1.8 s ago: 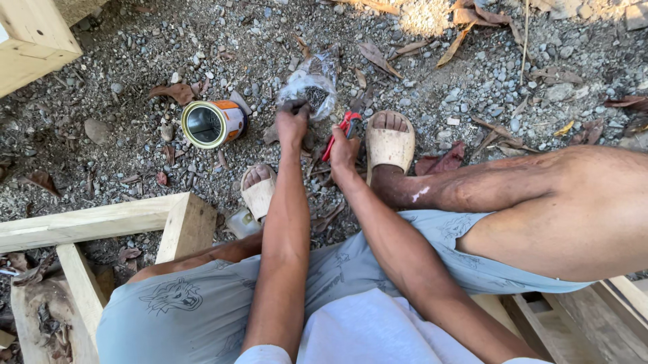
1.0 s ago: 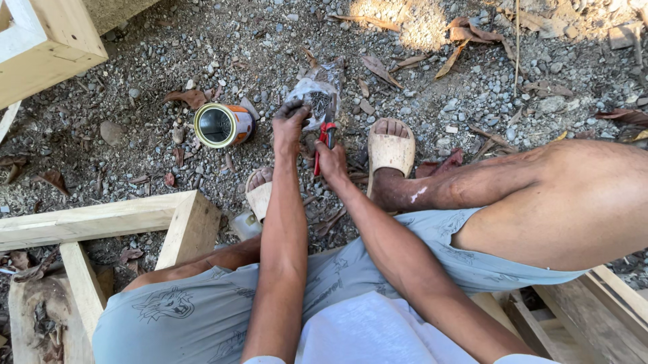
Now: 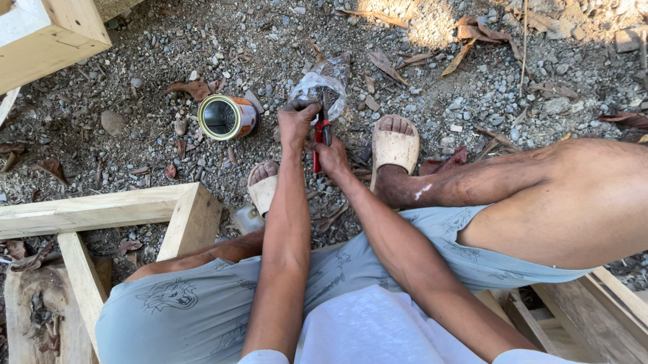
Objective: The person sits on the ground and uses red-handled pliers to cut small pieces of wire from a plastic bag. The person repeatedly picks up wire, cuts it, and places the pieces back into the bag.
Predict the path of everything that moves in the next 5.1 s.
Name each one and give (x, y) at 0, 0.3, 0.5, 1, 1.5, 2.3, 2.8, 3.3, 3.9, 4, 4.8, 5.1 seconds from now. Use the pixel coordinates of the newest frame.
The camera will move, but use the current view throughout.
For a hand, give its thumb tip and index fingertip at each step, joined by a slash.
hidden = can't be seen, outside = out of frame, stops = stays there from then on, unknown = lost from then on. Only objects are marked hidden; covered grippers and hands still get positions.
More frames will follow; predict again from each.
red-handled pliers: (323, 125) (323, 126) (324, 127) (334, 123) (354, 118) (362, 115) (353, 122) (339, 123) (329, 122) (328, 123) (324, 125) (331, 123)
left hand: (318, 106)/(316, 103) (317, 107)/(316, 104) (320, 108)/(318, 106) (330, 102)/(327, 94) (243, 99)/(240, 94) (321, 102)/(314, 98) (318, 101)/(315, 96) (326, 100)/(328, 92) (323, 102)/(316, 93) (323, 103)/(315, 95) (319, 103)/(320, 100) (331, 100)/(329, 97)
right hand: (315, 144)/(317, 143) (315, 143)/(316, 144) (316, 142)/(312, 148) (324, 134)/(322, 147) (343, 123)/(338, 135) (348, 124)/(344, 133) (341, 128)/(338, 139) (328, 135)/(329, 137) (320, 141)/(321, 140) (320, 143)/(321, 140) (316, 139)/(312, 146) (321, 133)/(317, 141)

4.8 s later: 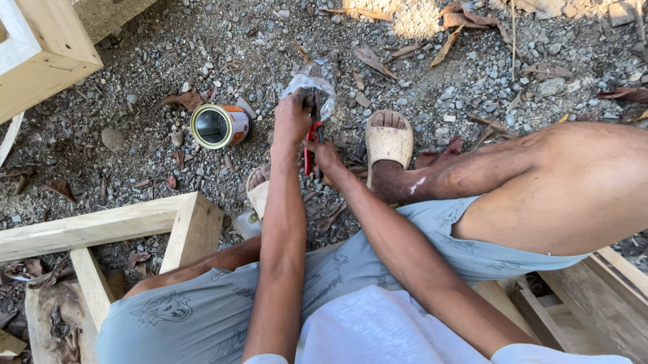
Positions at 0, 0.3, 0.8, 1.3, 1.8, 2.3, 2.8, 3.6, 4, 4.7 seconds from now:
red-handled pliers: (314, 128) (320, 126) (345, 115) (343, 117) (344, 118) (348, 104) (342, 99) (329, 109) (316, 114) (320, 116)
left hand: (305, 107)/(306, 104) (317, 104)/(315, 100) (341, 94)/(341, 88) (218, 100)/(215, 98) (255, 105)/(251, 101) (305, 102)/(303, 102) (305, 100)/(303, 97) (300, 89)/(299, 82) (305, 90)/(305, 88) (312, 95)/(310, 93)
right hand: (307, 143)/(303, 151) (311, 137)/(307, 145) (334, 123)/(327, 134) (330, 125)/(328, 134) (334, 130)/(332, 128) (332, 133)/(338, 124) (326, 130)/(331, 116) (319, 126)/(316, 122) (309, 134)/(307, 128) (313, 137)/(313, 128)

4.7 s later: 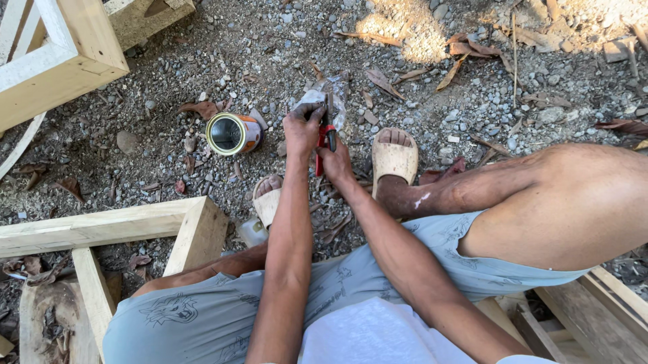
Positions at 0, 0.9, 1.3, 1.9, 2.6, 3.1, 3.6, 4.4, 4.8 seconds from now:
red-handled pliers: (327, 130) (346, 128) (344, 124) (353, 133) (360, 126) (351, 131) (334, 131) (329, 131) (328, 132)
left hand: (321, 110)/(319, 108) (343, 106)/(339, 101) (315, 99)/(312, 102) (235, 131)/(223, 131) (323, 119)/(317, 119) (318, 118)/(314, 116) (312, 113)/(312, 111) (323, 112)/(321, 109) (323, 113)/(322, 110)
right hand: (319, 150)/(320, 142) (335, 137)/(330, 145) (336, 138)/(336, 145) (341, 144)/(337, 140) (343, 147)/(344, 131) (337, 148)/(338, 138) (325, 153)/(327, 151) (322, 154)/(321, 148) (323, 155)/(322, 149)

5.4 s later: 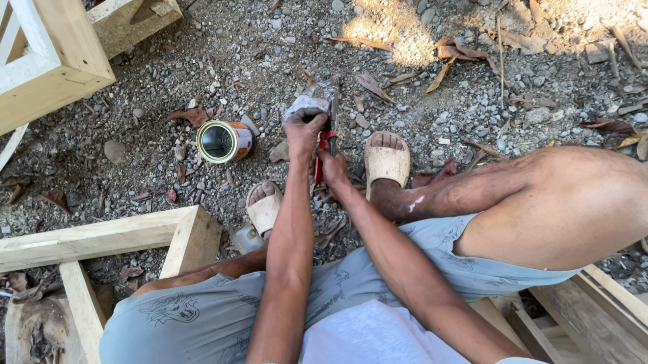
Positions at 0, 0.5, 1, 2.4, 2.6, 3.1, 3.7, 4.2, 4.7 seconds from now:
red-handled pliers: (328, 136) (338, 128) (348, 130) (341, 129) (334, 134) (314, 139) (316, 139) (318, 135) (333, 129)
left hand: (323, 115)/(321, 111) (333, 111)/(333, 107) (213, 134)/(209, 133) (307, 127)/(305, 122) (307, 126)/(305, 118) (301, 117)/(300, 113) (309, 120)/(306, 116) (312, 118)/(309, 112) (327, 112)/(324, 104)
right hand: (320, 149)/(315, 158) (330, 138)/(328, 153) (338, 137)/(331, 146) (329, 148)/(327, 139) (323, 152)/(324, 148) (309, 156)/(308, 154) (313, 159)/(313, 154) (313, 153)/(311, 156) (324, 142)/(323, 148)

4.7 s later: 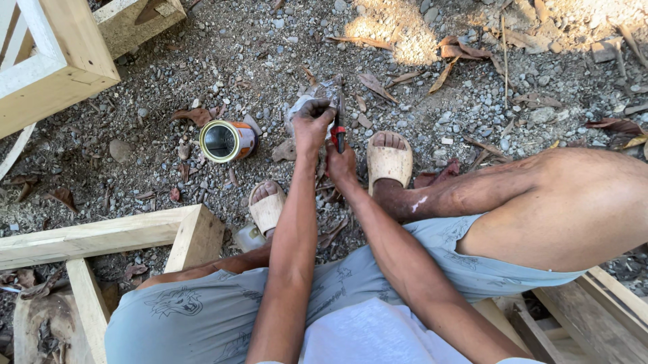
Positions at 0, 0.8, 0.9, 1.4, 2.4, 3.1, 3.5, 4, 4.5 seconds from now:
red-handled pliers: (338, 129) (353, 133) (354, 134) (358, 133) (346, 133) (317, 141) (315, 142) (323, 139) (322, 138)
left hand: (331, 112)/(328, 104) (234, 130)/(225, 129) (259, 120)/(254, 119) (318, 128)/(309, 122) (312, 121)/(310, 117) (310, 123)/(302, 114) (306, 124)/(300, 119) (317, 123)/(314, 115) (318, 122)/(318, 116)
right hand: (329, 142)/(328, 149) (342, 139)/(336, 147) (344, 139)/(337, 147) (348, 139)/(342, 146) (335, 141)/(332, 149) (313, 163)/(314, 161) (312, 161)/(312, 152) (317, 159)/(315, 153) (316, 153)/(310, 161)

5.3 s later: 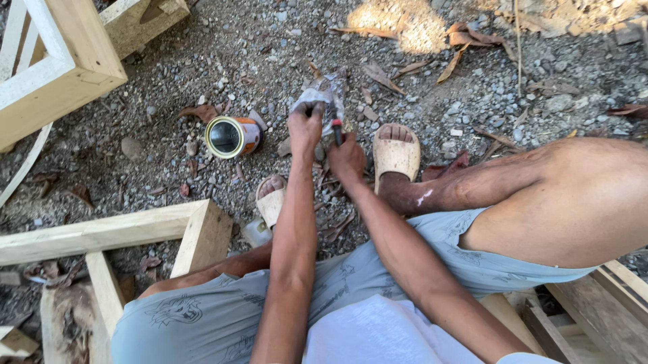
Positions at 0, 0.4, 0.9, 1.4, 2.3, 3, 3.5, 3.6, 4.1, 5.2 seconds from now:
red-handled pliers: (337, 123) (354, 124) (354, 126) (357, 128) (329, 131) (326, 133) (339, 125) (345, 122) (360, 121) (358, 127)
left hand: (319, 103)/(317, 103) (234, 115)/(230, 114) (269, 110)/(266, 110) (323, 119)/(314, 122) (319, 112)/(319, 107) (320, 113)/(320, 108) (333, 108)/(334, 103) (338, 106)/(338, 101) (290, 98)/(287, 99) (322, 118)/(315, 116)
right hand: (336, 137)/(339, 145) (344, 132)/(342, 141) (343, 134)/(340, 141) (345, 136)/(342, 145) (323, 151)/(324, 152) (321, 151)/(318, 151) (331, 139)/(328, 147) (336, 136)/(333, 142) (348, 129)/(342, 139) (346, 135)/(342, 143)

